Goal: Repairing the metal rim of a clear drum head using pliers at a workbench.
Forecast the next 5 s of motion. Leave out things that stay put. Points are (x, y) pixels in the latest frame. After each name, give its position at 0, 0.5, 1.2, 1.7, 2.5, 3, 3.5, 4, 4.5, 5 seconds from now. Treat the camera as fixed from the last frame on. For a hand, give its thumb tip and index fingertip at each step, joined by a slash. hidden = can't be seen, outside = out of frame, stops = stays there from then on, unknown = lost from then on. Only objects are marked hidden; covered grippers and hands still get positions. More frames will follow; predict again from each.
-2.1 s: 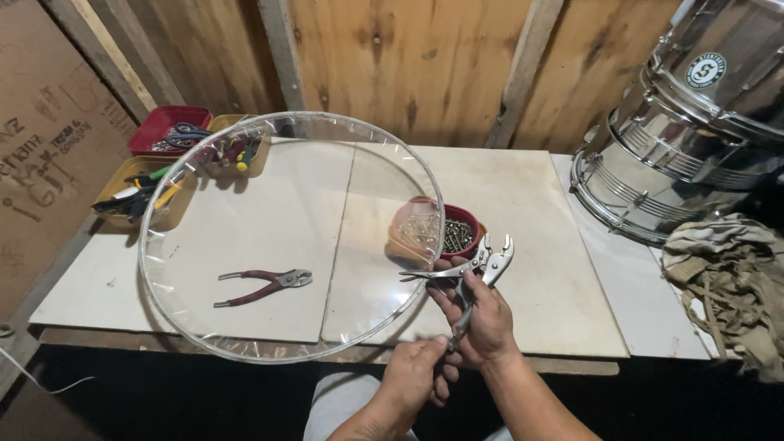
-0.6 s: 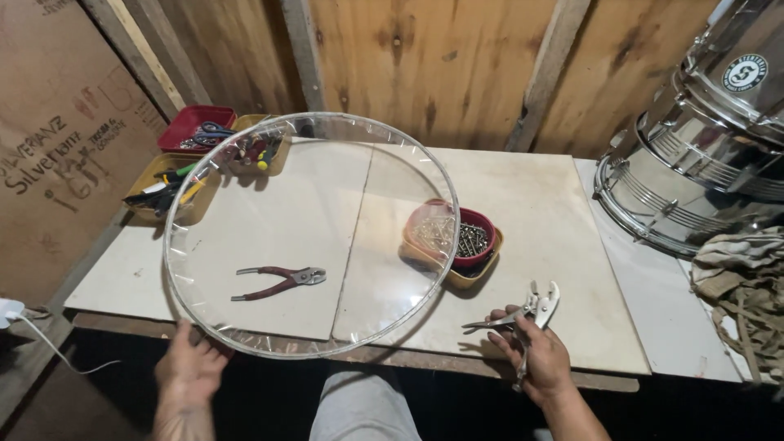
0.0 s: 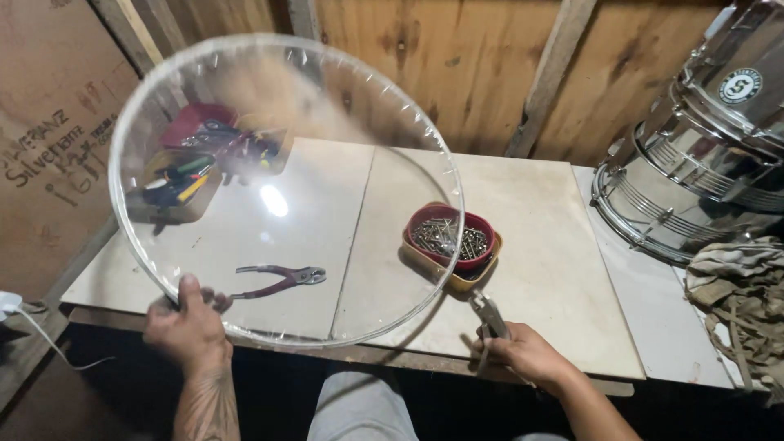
clear drum head with metal rim: (287, 191) (289, 142) (303, 140) (319, 134) (311, 134) (313, 133) (322, 129) (313, 135) stops
silver locking pliers: (490, 320) (467, 317) (454, 312) (448, 314) stops
left hand: (186, 277)/(194, 291) (194, 229)/(194, 252) (197, 224)/(192, 246) (199, 207)/(195, 235) (195, 198)/(191, 231) (199, 197)/(193, 206) (205, 208)/(205, 214) (189, 210)/(191, 215) (182, 215)/(183, 221) (184, 215)/(184, 220)
right hand: (481, 343)/(480, 344) (467, 337)/(477, 341) (454, 330)/(461, 337) (451, 332)/(460, 336) (448, 335)/(456, 338) (443, 344)/(452, 344) (438, 345)/(452, 342) (445, 334)/(457, 343) stops

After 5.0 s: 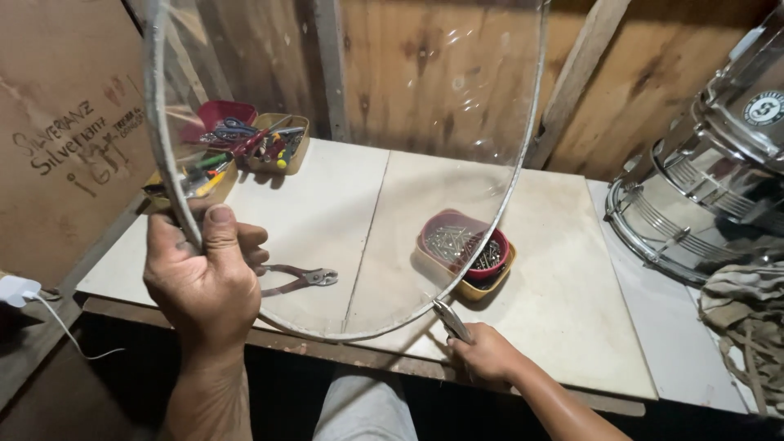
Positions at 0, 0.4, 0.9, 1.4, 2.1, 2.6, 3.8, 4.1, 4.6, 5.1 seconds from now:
clear drum head with metal rim: (345, 137) (340, 139) (339, 141) (340, 139) (347, 140) (335, 140) (346, 142) (337, 146) (328, 148) (319, 147)
left hand: (218, 207)/(217, 213) (208, 212)/(210, 220) (210, 211)/(209, 218) (207, 213)/(206, 219) (204, 206)/(203, 212) (195, 203)/(194, 210) (197, 215)/(197, 222) (186, 220)/(186, 223) (183, 216)/(180, 220) (179, 217)/(178, 224)

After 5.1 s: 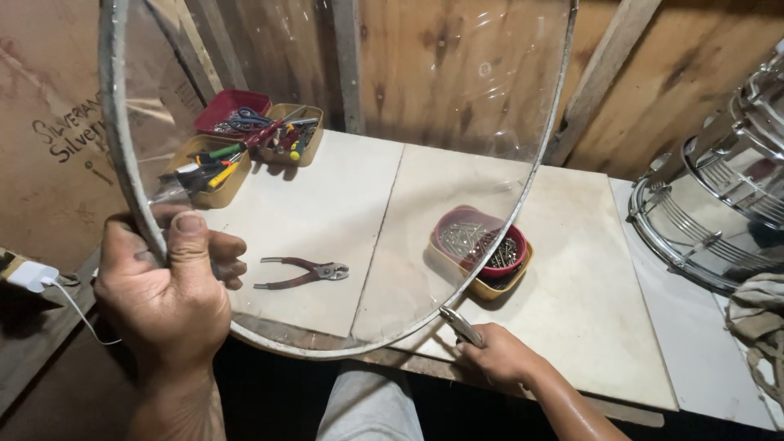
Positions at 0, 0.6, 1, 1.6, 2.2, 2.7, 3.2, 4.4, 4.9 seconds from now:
clear drum head with metal rim: (333, 142) (344, 141) (341, 148) (338, 140) (345, 138) (348, 137) (348, 135) (378, 128) (329, 138)
left hand: (187, 214)/(186, 220) (187, 216)/(187, 222) (180, 214)/(179, 221) (191, 149)/(192, 166) (202, 133)/(204, 137) (205, 133)/(206, 140) (210, 124)/(212, 133) (265, 202)/(250, 180) (231, 226)/(224, 226)
right hand: (460, 346)/(474, 354) (459, 344)/(472, 355) (476, 351)/(488, 358) (472, 341)/(485, 349) (470, 339)/(479, 346) (467, 343)/(478, 350) (462, 345)/(478, 353) (453, 349)/(471, 351) (472, 344)/(490, 355)

